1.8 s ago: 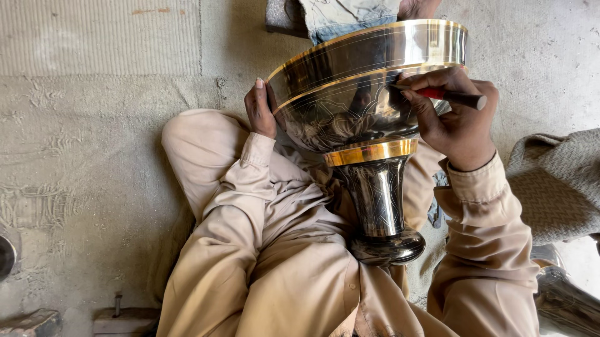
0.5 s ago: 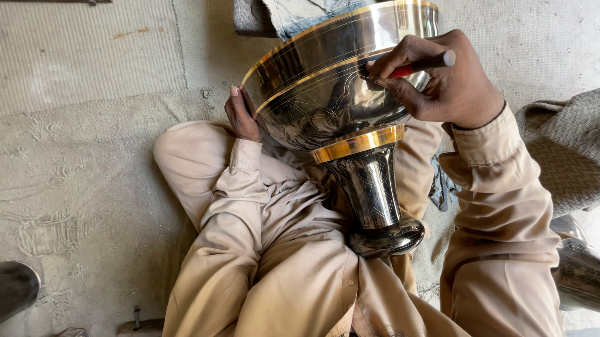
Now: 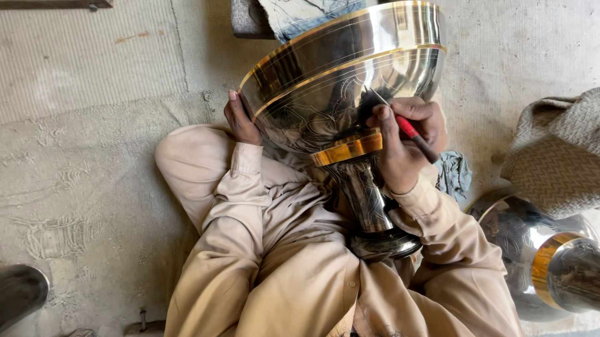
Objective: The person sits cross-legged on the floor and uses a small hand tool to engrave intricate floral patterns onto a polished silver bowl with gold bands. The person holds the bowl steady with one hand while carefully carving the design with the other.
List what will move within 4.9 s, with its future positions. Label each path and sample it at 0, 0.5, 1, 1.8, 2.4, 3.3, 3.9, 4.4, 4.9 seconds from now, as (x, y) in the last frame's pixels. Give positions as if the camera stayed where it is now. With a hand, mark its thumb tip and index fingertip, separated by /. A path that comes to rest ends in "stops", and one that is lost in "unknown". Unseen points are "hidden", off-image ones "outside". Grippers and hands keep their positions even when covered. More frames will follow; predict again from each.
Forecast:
silver pedestal bowl with gold bands: (345, 112) (339, 111) (341, 112) (336, 109) (345, 104) (324, 87) (310, 102) (305, 103) (304, 102)
red-handled engraving tool: (407, 127) (394, 121) (390, 123) (376, 116) (437, 212) (351, 226) (390, 153) (345, 67) (346, 62)
left hand: (226, 91)/(240, 86) (224, 88)/(239, 83) (227, 88)/(242, 85) (222, 89)/(232, 87) (231, 91)/(237, 81) (244, 25)/outside (220, 46)/(224, 18) stops
right hand: (384, 107)/(394, 112) (382, 96)/(386, 101) (374, 98)/(380, 106) (361, 96)/(369, 102) (416, 197)/(422, 201) (328, 232)/(334, 227) (362, 148)/(363, 146) (321, 69)/(326, 57) (321, 64)/(327, 53)

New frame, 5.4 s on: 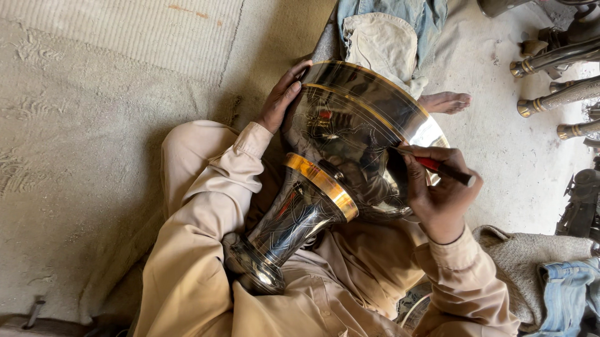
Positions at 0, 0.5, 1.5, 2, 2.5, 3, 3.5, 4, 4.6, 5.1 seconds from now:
red-handled engraving tool: (431, 165) (428, 167) (432, 156) (421, 150) (444, 196) (429, 192) (431, 190) (425, 194) (425, 197) (422, 208)
right hand: (406, 153)/(413, 149) (406, 159)/(414, 152) (422, 165)/(413, 158) (417, 162)/(409, 158) (422, 182)/(423, 181) (414, 174)/(420, 176) (414, 173)/(424, 175) (410, 175)/(419, 178) (411, 181)/(418, 182) (408, 190)/(415, 192)

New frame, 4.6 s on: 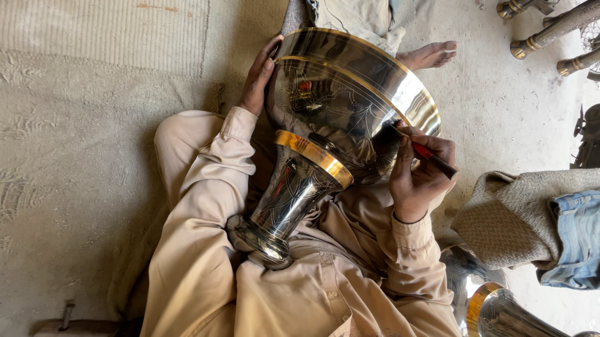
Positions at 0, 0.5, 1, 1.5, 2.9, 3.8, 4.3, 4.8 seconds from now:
silver pedestal bowl with gold bands: (333, 131) (333, 131) (334, 132) (333, 133) (347, 123) (363, 118) (374, 126) (352, 130)
red-handled engraving tool: (423, 152) (421, 163) (422, 171) (412, 186) (472, 83) (474, 83) (485, 115) (461, 117)
left hand: (272, 58)/(282, 31) (272, 58)/(282, 31) (271, 58)/(282, 32) (271, 57)/(282, 31) (267, 211)/(279, 209) (280, 210)/(288, 210) (292, 221)/(294, 221) (312, 197)/(290, 150)
right hand: (407, 137)/(414, 138) (405, 147)/(412, 148) (405, 155)/(412, 157) (398, 167)/(405, 171) (461, 66)/(464, 72) (465, 66)/(469, 69) (479, 97)/(479, 103) (452, 105)/(457, 109)

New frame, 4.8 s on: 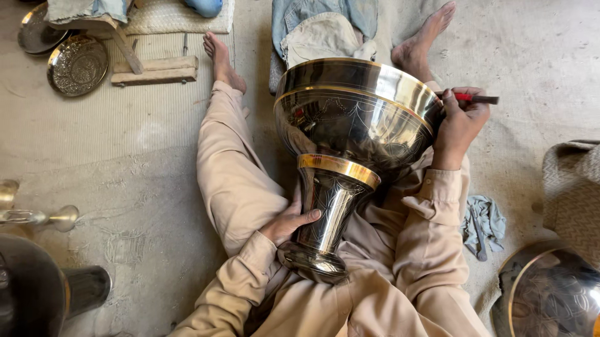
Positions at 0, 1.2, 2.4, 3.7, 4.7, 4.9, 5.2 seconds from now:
red-handled engraving tool: (464, 97) (465, 156) (411, 137) (419, 148) (427, 158) (428, 161) (433, 166)
left hand: (319, 214)/(304, 177) (346, 87)/(333, 61) (347, 91)/(336, 60) stops
right hand: (449, 90)/(455, 91) (440, 142)/(450, 142) (392, 135)/(397, 130) (399, 148)/(405, 145) (405, 155)/(412, 152) (407, 155)/(417, 157) (411, 160)/(420, 161)

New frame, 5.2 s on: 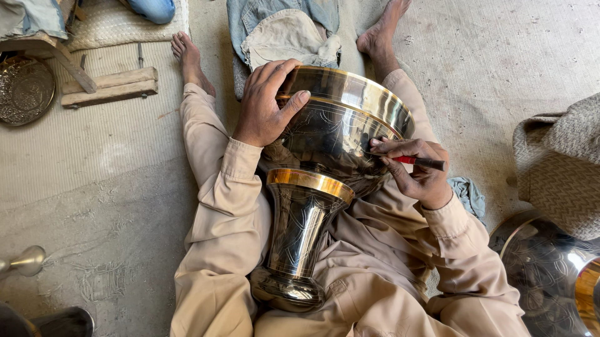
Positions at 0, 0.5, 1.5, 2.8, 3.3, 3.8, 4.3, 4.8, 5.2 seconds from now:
red-handled engraving tool: (406, 159) (414, 163) (403, 135) (407, 158) (409, 167) (409, 173) (386, 137) (381, 126) (381, 124)
right hand: (383, 155)/(393, 155) (389, 150)/(395, 152) (382, 131)/(388, 129) (385, 150)/(393, 150) (388, 156)/(396, 156) (388, 164)/(396, 164) (366, 135)/(374, 134) (359, 130)/(366, 126) (362, 134)/(366, 126)

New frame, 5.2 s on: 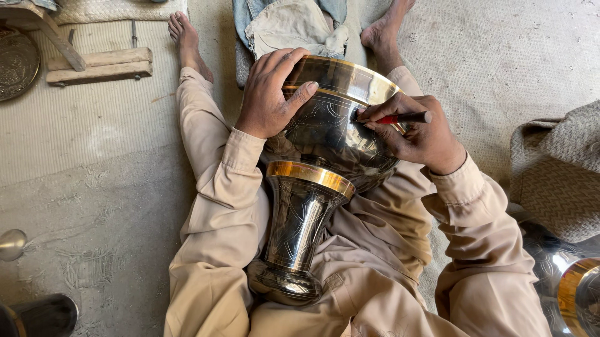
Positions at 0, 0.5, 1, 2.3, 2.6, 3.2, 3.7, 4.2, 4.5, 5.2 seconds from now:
silver pedestal bowl with gold bands: (322, 150) (322, 150) (323, 150) (325, 152) (325, 152) (325, 153) (323, 152) (322, 148) (325, 146) (320, 137)
red-handled engraving tool: (390, 119) (393, 115) (405, 160) (385, 163) (382, 163) (394, 174) (430, 147) (431, 139) (433, 138) (427, 137)
left hand: (316, 85)/(304, 49) (315, 86)/(304, 50) (314, 86)/(301, 52) (316, 86)/(303, 52) (317, 86)/(303, 51) (315, 85)/(302, 51) (292, 70)/(291, 51) (239, 42)/(264, 35) (248, 41)/(271, 36) (268, 118)/(272, 99)
right hand: (369, 127)/(374, 120) (376, 126)/(377, 119) (384, 147)/(391, 147) (376, 139)/(379, 149) (371, 139)/(374, 150) (386, 145)/(392, 154) (430, 128)/(430, 132) (430, 121)/(430, 125) (432, 120)/(433, 124) (432, 114)/(422, 116)

